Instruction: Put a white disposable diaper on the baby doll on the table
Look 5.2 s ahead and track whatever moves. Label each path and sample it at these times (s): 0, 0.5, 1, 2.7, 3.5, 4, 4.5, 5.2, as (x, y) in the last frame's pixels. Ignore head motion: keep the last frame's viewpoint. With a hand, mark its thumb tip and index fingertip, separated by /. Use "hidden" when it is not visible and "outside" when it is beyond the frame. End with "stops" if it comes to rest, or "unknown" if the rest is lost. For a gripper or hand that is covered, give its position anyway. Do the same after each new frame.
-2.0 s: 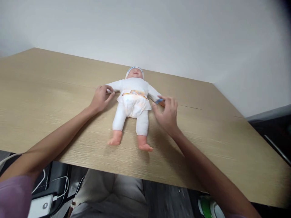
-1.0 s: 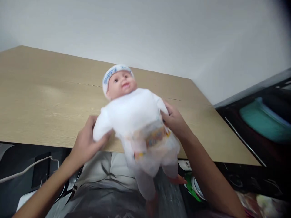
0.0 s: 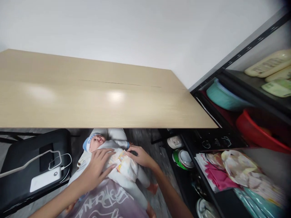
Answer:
baby doll in white outfit: (115, 160) (115, 161) (113, 162) (106, 157) (104, 160) (99, 171) (117, 156) (114, 116)
white disposable diaper: (125, 166) (126, 166) (124, 171) (123, 142) (101, 131) stops
left hand: (113, 166)/(115, 154) (122, 162)/(120, 161) (114, 169)/(112, 169) (130, 166)/(131, 154) (115, 175)/(120, 165) (82, 183)/(78, 176) (87, 160)/(85, 149) (94, 109)/(89, 107)
right hand: (126, 152)/(126, 155) (127, 144)/(127, 147) (118, 158)/(114, 155) (121, 141)/(123, 138) (111, 144)/(112, 139) (102, 145)/(102, 138) (135, 136)/(135, 130) (132, 111)/(135, 110)

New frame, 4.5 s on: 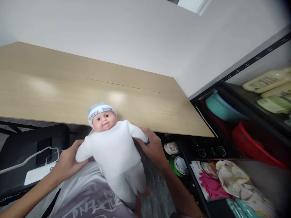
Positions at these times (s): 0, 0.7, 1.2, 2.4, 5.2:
baby doll in white outfit: (117, 154) (116, 115) (116, 94) (116, 79) (115, 79)
white disposable diaper: (108, 128) (108, 128) (108, 128) hidden (119, 146)
left hand: (87, 156)/(86, 145) (98, 107)/(93, 104) (102, 91)/(95, 88) (101, 79)/(98, 71) (120, 142)/(119, 145)
right hand: (136, 137)/(136, 131) (134, 113)/(137, 112) (129, 97)/(134, 96) (134, 86)/(135, 80) (120, 141)/(121, 143)

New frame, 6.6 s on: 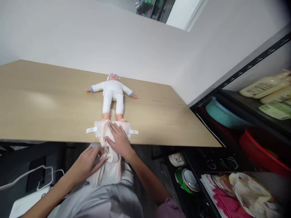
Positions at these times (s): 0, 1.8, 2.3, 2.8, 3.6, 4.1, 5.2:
baby doll in white outfit: (113, 91) (111, 82) (113, 83) (114, 89) (113, 91) (114, 91) (114, 97)
white disposable diaper: (110, 148) hidden (111, 108) (113, 107) (111, 109) (112, 106) (115, 94)
left hand: (106, 158)/(102, 155) (123, 93)/(125, 88) (121, 94)/(124, 89) (109, 108)/(112, 103) (94, 112)/(106, 110) (94, 114)/(106, 109) (110, 84)/(108, 87)

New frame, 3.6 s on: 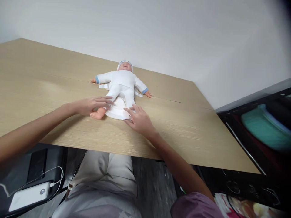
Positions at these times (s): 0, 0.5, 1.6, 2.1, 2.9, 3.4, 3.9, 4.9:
baby doll in white outfit: (123, 85) (123, 85) (122, 93) stops
white disposable diaper: (118, 109) (120, 106) (124, 89) (123, 88) (125, 102) (124, 103) (123, 102) (118, 100)
left hand: (97, 111)/(112, 110) (97, 112)/(112, 108) (119, 75)/(116, 79) (120, 76)/(117, 82) (137, 94)/(136, 92) (136, 104)/(137, 95) (133, 104)/(137, 91) (105, 98)/(100, 98)
right hand: (125, 120)/(124, 110) (134, 107)/(130, 108) (135, 81)/(133, 86) (130, 77)/(128, 82) (139, 103)/(141, 104) (143, 103)/(145, 108) (131, 93)/(133, 94) (115, 91)/(115, 88)

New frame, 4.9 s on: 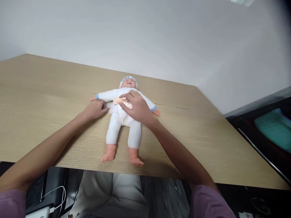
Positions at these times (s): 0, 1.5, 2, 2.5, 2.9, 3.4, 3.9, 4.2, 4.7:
left hand: (109, 108)/(104, 109) (117, 98)/(114, 96) (124, 124)/(117, 122) (123, 123)/(119, 124) (123, 123)/(117, 124) (123, 121)/(112, 115) (125, 120)/(120, 121) (124, 115)/(119, 119) (118, 108)/(115, 115)
right hand: (121, 103)/(120, 99) (130, 99)/(124, 96) (131, 130)/(130, 130) (129, 127)/(129, 126) (129, 128)/(129, 126) (131, 122)/(136, 123) (131, 122)/(132, 125) (132, 122)/(135, 125) (135, 123)/(135, 122)

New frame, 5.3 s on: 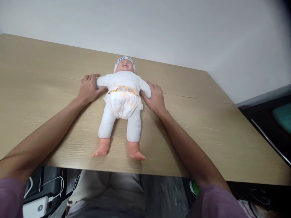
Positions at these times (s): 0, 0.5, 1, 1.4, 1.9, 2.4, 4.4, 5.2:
baby doll in white outfit: (124, 91) (129, 103) outside outside outside outside outside outside
white disposable diaper: (123, 103) (135, 121) outside outside outside outside (130, 183) (132, 183)
left hand: (107, 89)/(101, 80) (106, 102)/(96, 94) outside outside outside outside outside outside
right hand: (141, 91)/(146, 83) (147, 94)/(145, 93) (147, 205)/(129, 192) (132, 190)/(127, 180) (135, 189)/(135, 192) (129, 211)/(119, 204) (131, 171)/(133, 167) (138, 154)/(138, 151)

